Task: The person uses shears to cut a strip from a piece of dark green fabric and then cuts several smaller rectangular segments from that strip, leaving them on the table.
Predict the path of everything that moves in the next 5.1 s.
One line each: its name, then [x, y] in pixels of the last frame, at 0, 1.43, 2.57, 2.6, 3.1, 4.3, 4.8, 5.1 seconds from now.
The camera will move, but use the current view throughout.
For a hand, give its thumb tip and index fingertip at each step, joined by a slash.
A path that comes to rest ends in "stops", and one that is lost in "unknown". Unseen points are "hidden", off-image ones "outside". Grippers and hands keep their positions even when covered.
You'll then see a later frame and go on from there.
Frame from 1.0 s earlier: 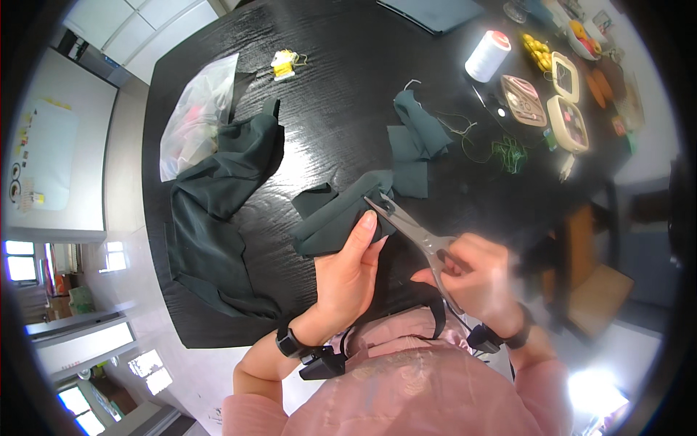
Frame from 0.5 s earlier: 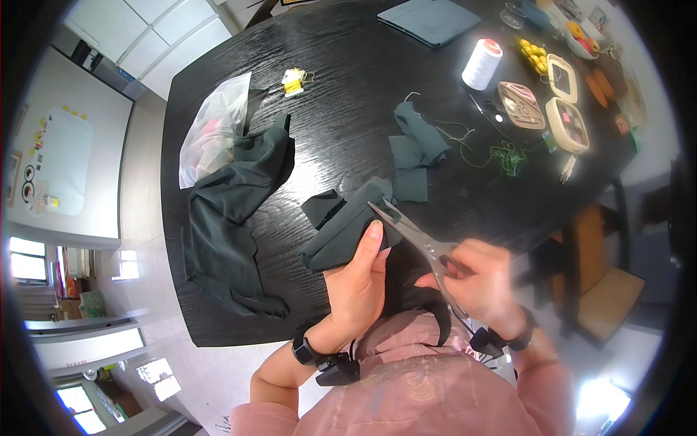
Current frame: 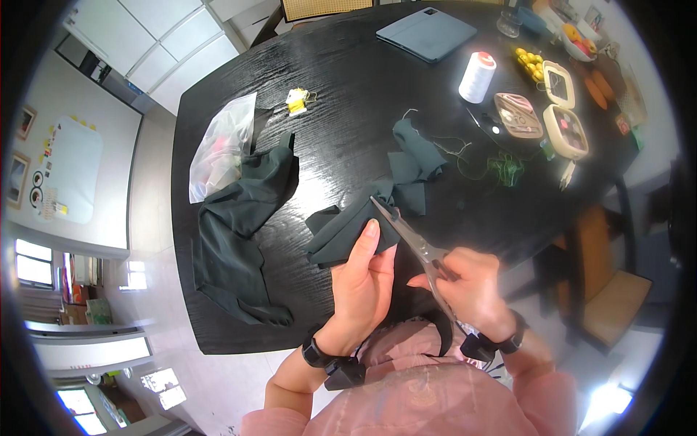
metal shears: [424, 252] [440, 249] [452, 239] [453, 238] [447, 245] [448, 245] [448, 246] [441, 244]
left hand: [365, 227]/[369, 205] [380, 227]/[372, 205] [348, 215]/[356, 199] [346, 215]/[354, 199] [354, 222]/[355, 198] [364, 224]/[357, 201] [368, 224]/[364, 203] [381, 231]/[371, 212]
right hand: [420, 279]/[451, 280] [438, 272]/[466, 269] [447, 270]/[476, 266] [448, 269]/[476, 265] [447, 267]/[471, 263] [450, 264]/[475, 262] [449, 267]/[476, 261] [442, 266]/[469, 256]

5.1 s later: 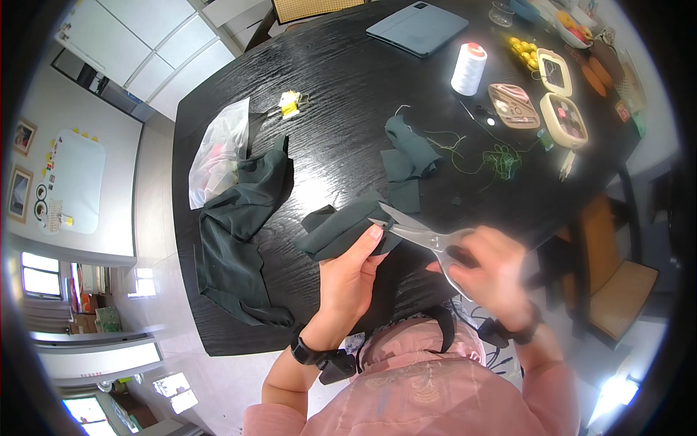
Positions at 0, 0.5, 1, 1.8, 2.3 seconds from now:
metal shears: [437, 242] [433, 251] [432, 259] stops
left hand: [374, 231]/[365, 212] [374, 235]/[358, 214] [388, 239]/[373, 218] [396, 233]/[378, 210] [395, 234]/[376, 210]
right hand: [439, 263]/[465, 253] [438, 275]/[462, 268] [429, 293]/[453, 284] [430, 290]/[443, 293] [425, 293]/[446, 300]

